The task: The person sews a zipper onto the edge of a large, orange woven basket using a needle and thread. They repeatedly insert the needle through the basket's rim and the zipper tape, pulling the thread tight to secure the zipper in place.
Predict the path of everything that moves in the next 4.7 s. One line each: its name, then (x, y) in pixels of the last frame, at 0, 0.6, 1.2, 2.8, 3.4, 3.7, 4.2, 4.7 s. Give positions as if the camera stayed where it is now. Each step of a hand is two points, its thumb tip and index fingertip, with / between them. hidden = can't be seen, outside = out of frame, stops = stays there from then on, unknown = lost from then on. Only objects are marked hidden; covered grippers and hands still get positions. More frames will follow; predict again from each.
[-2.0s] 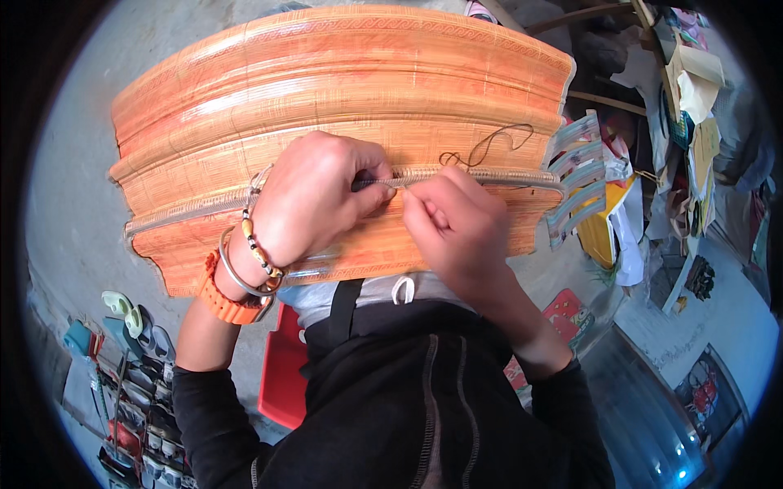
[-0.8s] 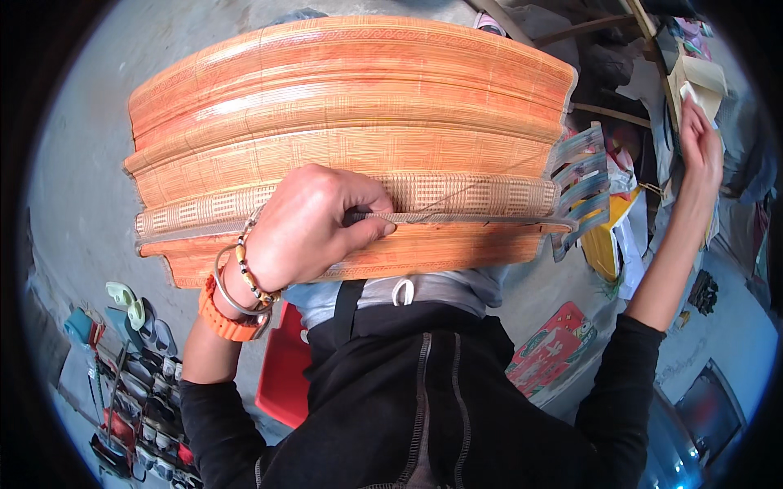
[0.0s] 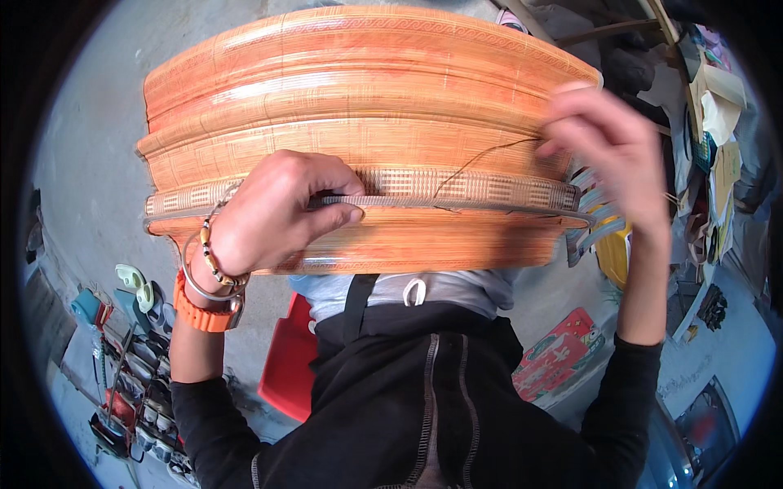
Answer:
orange woven bamboo mat with grey edging: (365, 132) (361, 132) (361, 130) (365, 122) (379, 123) (381, 124) (372, 121) (353, 120)
sewing needle with dark thread: (546, 132) (418, 193) (394, 196) hidden (403, 176) (402, 176) (406, 189) (398, 188)
left hand: (348, 216)/(344, 199) (361, 212)/(358, 202) (366, 206)/(366, 195) (377, 180)/(370, 173) (375, 184)/(374, 171) (376, 181)/(370, 172) (376, 184)/(370, 178) (373, 195)/(370, 183)
right hand: (570, 129)/(560, 121) (434, 199)/(423, 202) (410, 198)/(398, 195) unknown

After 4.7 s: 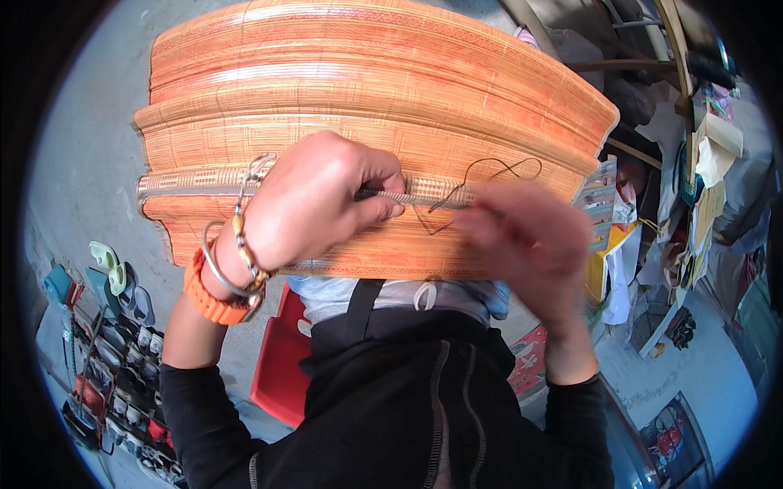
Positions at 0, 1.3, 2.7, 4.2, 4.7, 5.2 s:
orange woven bamboo mat with grey edging: (373, 126) (370, 131) (357, 136) (354, 134) (391, 117) (473, 134)
sewing needle with dark thread: (411, 203) (725, 207) (392, 200) (440, 197) (688, 293) hidden
left hand: (385, 207)/(383, 195) (387, 235)/(376, 222) (360, 217)/(360, 204) (336, 203)/(331, 183) (385, 166)/(374, 154) (468, 172)/(458, 168)
right hand: (459, 209)/(468, 204) (732, 206)/(733, 210) (412, 211)/(397, 209) (495, 179)/(482, 170) unknown

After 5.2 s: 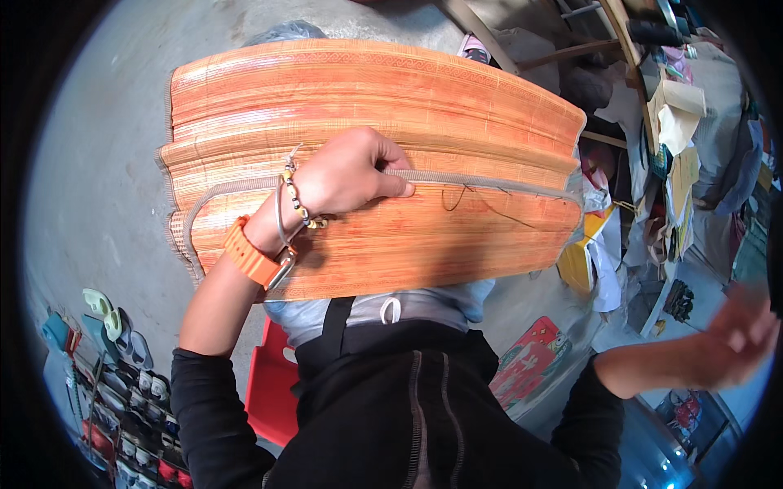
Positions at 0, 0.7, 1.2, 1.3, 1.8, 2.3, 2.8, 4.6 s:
orange woven bamboo mat with grey edging: (410, 153) (405, 157) (393, 147) (388, 149) (380, 154) (384, 157) (381, 160) (364, 160)
sewing needle with dark thread: (746, 297) (437, 197) (424, 196) (430, 211) (416, 196) (487, 112) (681, 172) (388, 211)
left hand: (409, 189)/(401, 186) (400, 194)/(392, 193) (399, 200)/(394, 192) (397, 212)/(393, 201) (392, 219)/(389, 206) (387, 231)/(384, 219) (390, 236)/(381, 226) (368, 233)/(372, 218)

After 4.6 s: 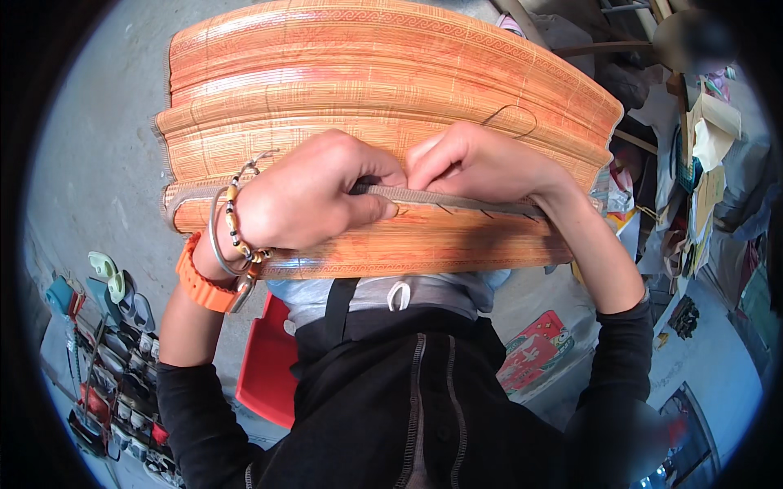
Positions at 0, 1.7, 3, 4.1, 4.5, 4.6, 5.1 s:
orange woven bamboo mat with grey edging: (385, 128) (383, 128) (379, 130) (365, 131) (361, 128) (366, 127) (359, 132)
sewing needle with dark thread: (407, 188) (760, 356) (384, 184) (552, 50) (702, 142) (696, 131) (380, 197)
left hand: (383, 210)/(389, 194) (378, 183)/(365, 170) (367, 180)/(359, 176) (352, 217)/(343, 203) (352, 216)/(341, 200) (348, 219)/(337, 204) (335, 221)/(331, 203)

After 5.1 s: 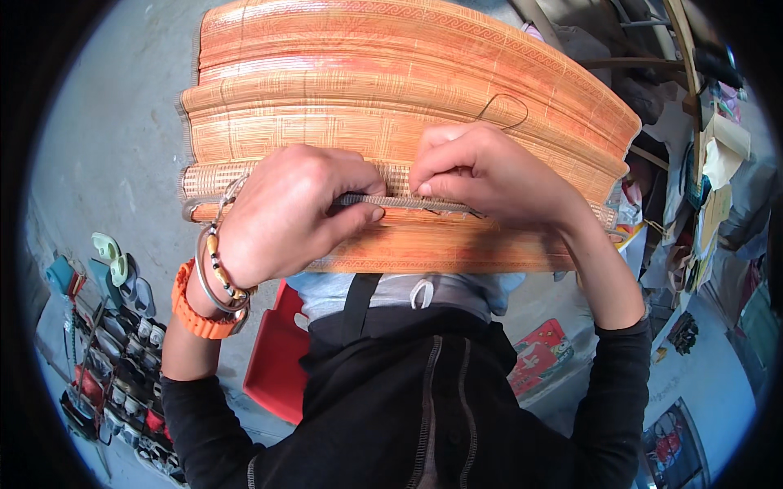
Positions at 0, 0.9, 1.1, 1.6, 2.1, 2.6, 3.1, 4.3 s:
sewing needle with dark thread: (414, 193) (397, 196) (393, 194) (381, 212) (378, 202) (390, 197) hidden (380, 196)
left hand: (368, 214)/(365, 195) (372, 219)/(374, 202) (370, 216)/(372, 199) (357, 209)/(356, 193) (355, 207)/(351, 189) (354, 201)/(353, 183) stops
right hand: (430, 189)/(420, 186) (421, 210)/(403, 207) (404, 197)/(394, 194) (401, 232)/(398, 218) (397, 220)/(391, 205) (403, 206)/(401, 199) unknown

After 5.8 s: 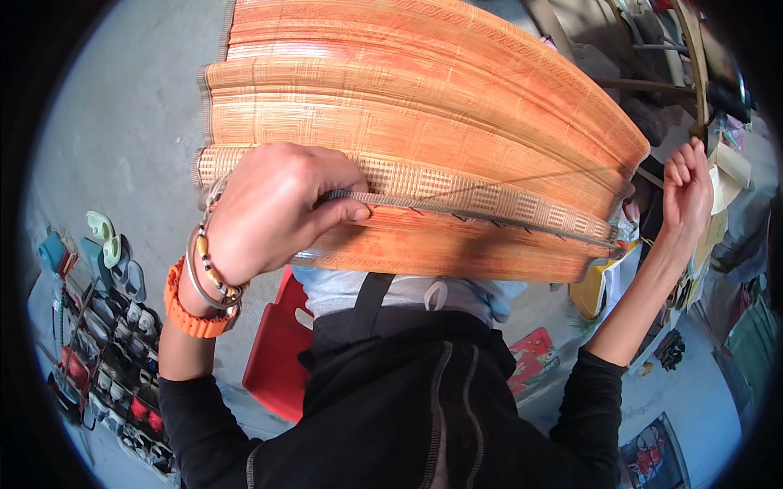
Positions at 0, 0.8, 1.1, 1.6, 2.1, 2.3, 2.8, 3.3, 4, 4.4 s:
orange woven bamboo mat with grey edging: (412, 130) (393, 119) (394, 119) (374, 124) (394, 119) (403, 120) (463, 131) (470, 145) (459, 139) (459, 139)
sewing needle with dark thread: (680, 152) (384, 192) (382, 192) (372, 196) (379, 174) (382, 169) (469, 168) (722, 350) (452, 178) (447, 173)
left hand: (358, 214)/(347, 194) (348, 212)/(350, 194) (348, 211)/(352, 194) (347, 203)/(343, 187) (349, 173)/(343, 163) (367, 168)/(364, 156) (446, 165)/(439, 153) (439, 169)/(429, 163) (417, 173)/(408, 165) (420, 169)/(407, 165)
right hand: (694, 142)/(686, 135) (408, 202)/(394, 194) (404, 201)/(389, 195) (403, 169)/(395, 162) (394, 187)/(391, 173) (401, 180)/(398, 171) (476, 174)/(483, 168) (759, 337)/(755, 340) (460, 195)/(460, 191) (456, 202)/(466, 198)

